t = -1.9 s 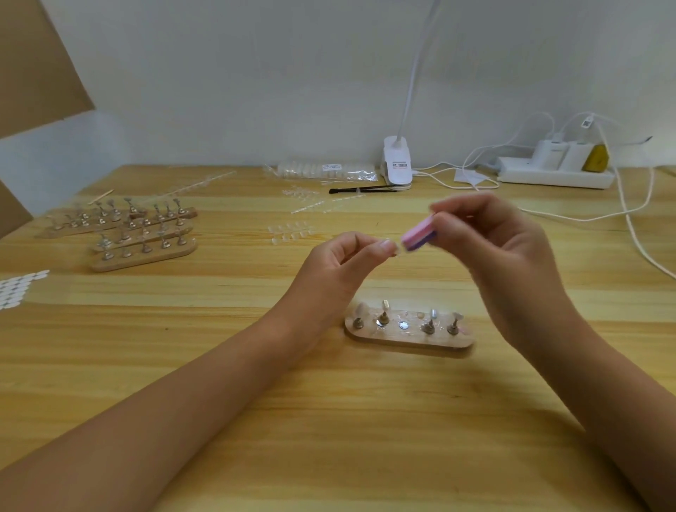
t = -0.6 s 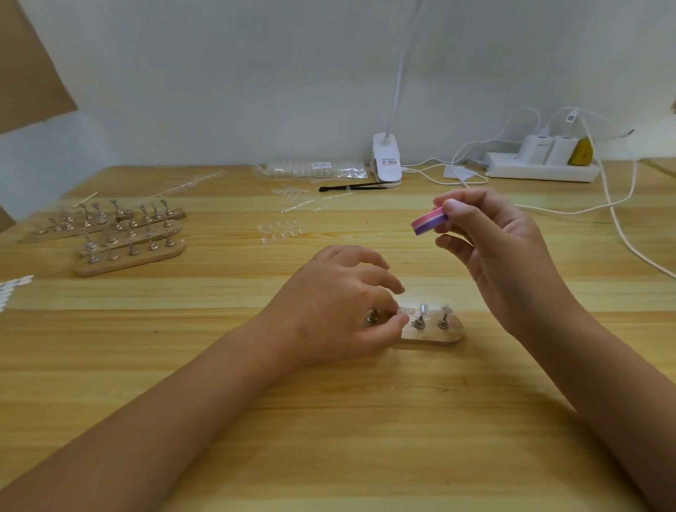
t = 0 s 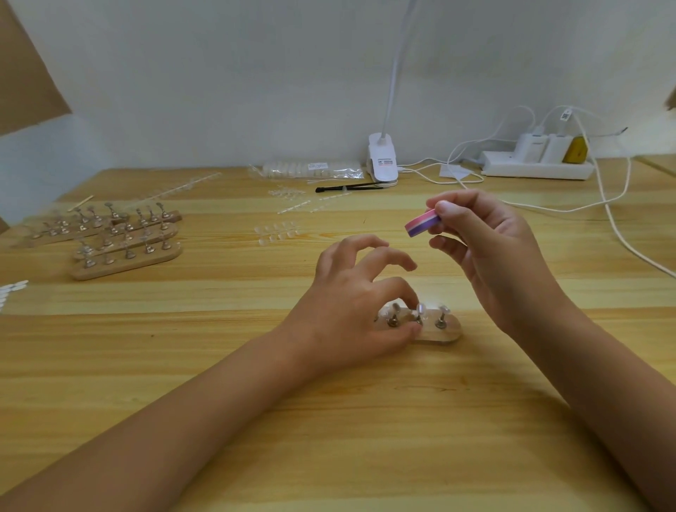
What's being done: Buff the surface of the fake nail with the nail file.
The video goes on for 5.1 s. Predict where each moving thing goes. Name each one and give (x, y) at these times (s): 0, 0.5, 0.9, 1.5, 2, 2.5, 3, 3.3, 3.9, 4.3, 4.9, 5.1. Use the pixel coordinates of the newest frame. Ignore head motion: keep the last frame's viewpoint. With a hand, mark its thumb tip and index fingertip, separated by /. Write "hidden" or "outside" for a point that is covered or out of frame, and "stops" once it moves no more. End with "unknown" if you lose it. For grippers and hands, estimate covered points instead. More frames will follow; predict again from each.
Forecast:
pink and purple nail buffer: (423, 223) (434, 213) (452, 204) (411, 240) (404, 235) (404, 226) (393, 241) (387, 251) (398, 245) (393, 251) (389, 261) (395, 252)
metal holder with fake nail: (418, 318) (420, 318) (420, 294) (384, 247) (388, 242) (387, 243) (377, 242) (373, 242) (375, 246) (379, 248) stops
left hand: (421, 322)/(414, 305) (425, 323)/(413, 314) (424, 299)/(413, 290) (377, 231)/(388, 245) (384, 242)/(390, 236) (382, 248)/(393, 239) (380, 246)/(386, 240) (380, 241)/(392, 232) (380, 250)/(396, 225) (380, 241)/(384, 242) (376, 241)/(377, 240) (386, 242)/(385, 249)
right hand: (438, 206)/(430, 202) (452, 201)/(440, 196) (462, 196)/(452, 198) (423, 217)/(398, 208) (425, 218)/(399, 208) (421, 227)/(403, 204) (405, 245)/(394, 223) (400, 248)/(380, 229) (409, 235)/(389, 221) (404, 242)/(385, 231) (398, 252)/(382, 239) (403, 247)/(391, 231)

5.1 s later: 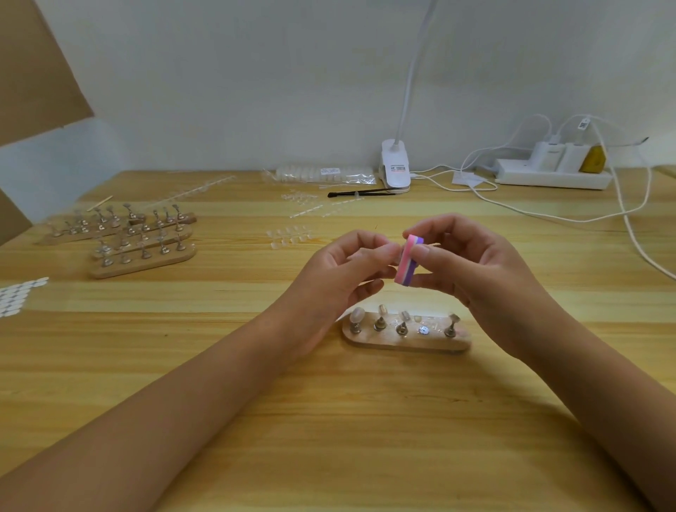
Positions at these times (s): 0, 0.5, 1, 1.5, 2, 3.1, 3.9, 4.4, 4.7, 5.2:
pink and purple nail buffer: (409, 260) (407, 253) (402, 258) (410, 249) (420, 247) (409, 241) (407, 245) (399, 252) (401, 247) (407, 243)
metal holder with fake nail: (396, 254) (391, 253) (387, 255) (392, 250) (393, 243) (395, 244) (395, 241) (384, 235) stops
left hand: (400, 250)/(399, 257) (396, 247)/(390, 251) (398, 250)/(386, 250) (396, 248)/(391, 247) (390, 244)/(386, 234) (396, 247)/(394, 249) (400, 243)/(393, 247) (392, 236)/(386, 240) stops
right hand: (417, 255)/(405, 238) (417, 253)/(411, 237) (419, 252)/(404, 234) (425, 244)/(418, 232) (430, 239)/(437, 245) (414, 243)/(403, 227) (406, 246)/(403, 233) (395, 258)/(402, 244) (404, 252)/(403, 232) (418, 252)/(408, 232)

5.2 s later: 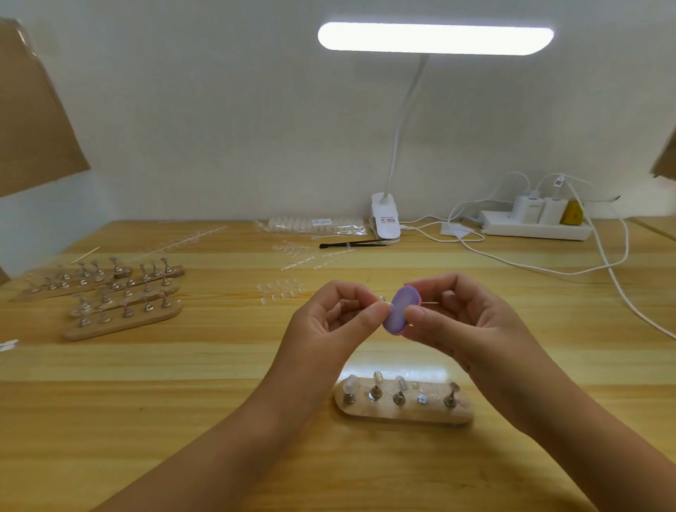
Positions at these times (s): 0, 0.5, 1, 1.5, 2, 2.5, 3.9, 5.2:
pink and purple nail buffer: (401, 309) (397, 325) (404, 319) (407, 321) (409, 325) (407, 327) (388, 336) (396, 320)
right hand: (413, 322)/(402, 296) (409, 323)/(395, 301) (413, 315)/(390, 288) (415, 315)/(392, 299) (413, 315)/(392, 301) (414, 318)/(392, 306) (404, 332)/(399, 314) (410, 315)/(408, 302)

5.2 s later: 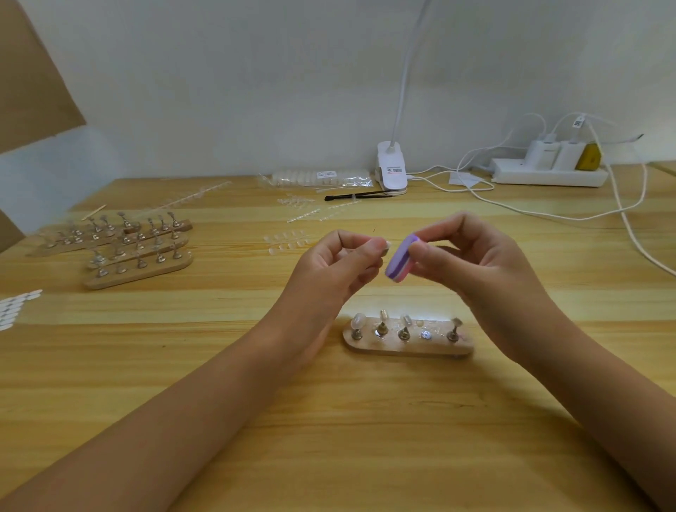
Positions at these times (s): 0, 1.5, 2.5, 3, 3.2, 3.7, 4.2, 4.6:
pink and purple nail buffer: (401, 258) (441, 334) (415, 256) (423, 245) (419, 250) (426, 252) (434, 244) (414, 269)
metal holder with fake nail: (386, 247) (373, 243) (388, 254) (398, 260) (397, 260) (401, 259) stops
left hand: (380, 244)/(380, 247) (365, 241)/(373, 237) (398, 252)/(397, 253) (398, 253)/(402, 253) (399, 253)/(404, 254) (410, 253)/(413, 253) (400, 254)/(411, 258) (402, 254)/(410, 259)
right hand: (416, 251)/(414, 241) (458, 373)/(412, 316) (403, 288)/(412, 221) (407, 278)/(431, 224) (400, 284)/(429, 228) (407, 281)/(438, 226) (410, 274)/(443, 221) (397, 293)/(427, 238)

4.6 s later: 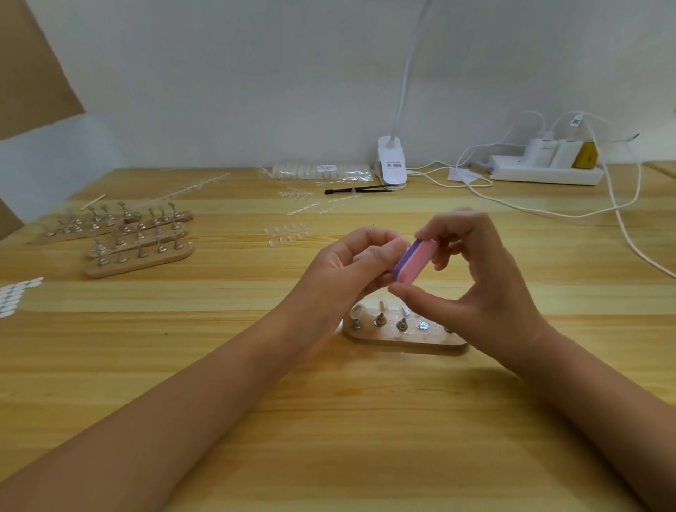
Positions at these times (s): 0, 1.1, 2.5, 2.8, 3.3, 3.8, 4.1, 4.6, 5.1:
pink and purple nail buffer: (414, 261) (426, 239) (420, 251) (423, 242) (428, 234) (411, 256) (402, 274) (412, 263) (417, 255)
left hand: (402, 246)/(410, 251) (402, 244)/(407, 250) (401, 243)/(410, 249) (396, 245)/(406, 250) (396, 242)/(404, 247) (396, 243)/(403, 243) (393, 243)/(397, 245) (397, 247)/(400, 250) (398, 250)/(399, 251)
right hand: (397, 284)/(427, 231) (406, 268)/(427, 219) (403, 275)/(429, 224) (403, 272)/(431, 222) (407, 257)/(433, 215) (395, 281)/(413, 228) (389, 297)/(407, 238) (395, 286)/(417, 229) (397, 280)/(424, 227)

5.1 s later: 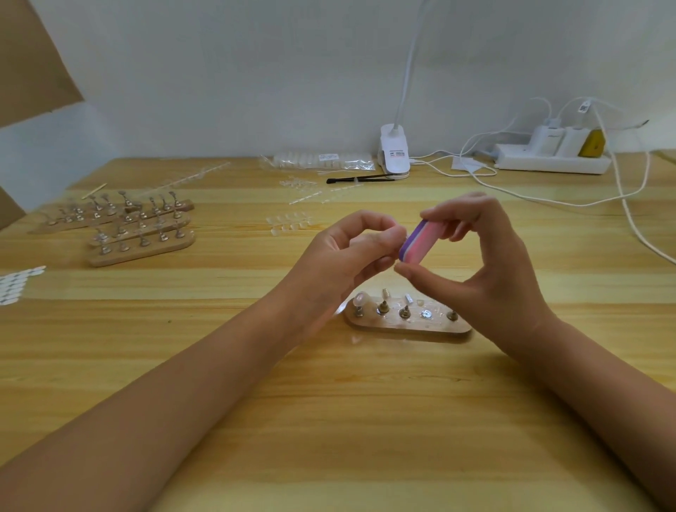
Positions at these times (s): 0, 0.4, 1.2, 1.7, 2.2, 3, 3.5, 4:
pink and purple nail buffer: (420, 242) (438, 218) (415, 235) (424, 224) (428, 227) (419, 232) (421, 229) (423, 228)
metal holder with fake nail: hidden (403, 232) (398, 237) (402, 235) (403, 243) stops
left hand: (401, 236)/(402, 238) (392, 225)/(403, 222) (401, 230)/(405, 233) (396, 233)/(398, 236) (403, 236)/(401, 242) (398, 233)/(406, 233) stops
right hand: (400, 267)/(428, 213) (418, 244)/(455, 189) (399, 261)/(425, 206) (406, 250)/(439, 193) (404, 253)/(440, 201) (397, 260)/(429, 203) stops

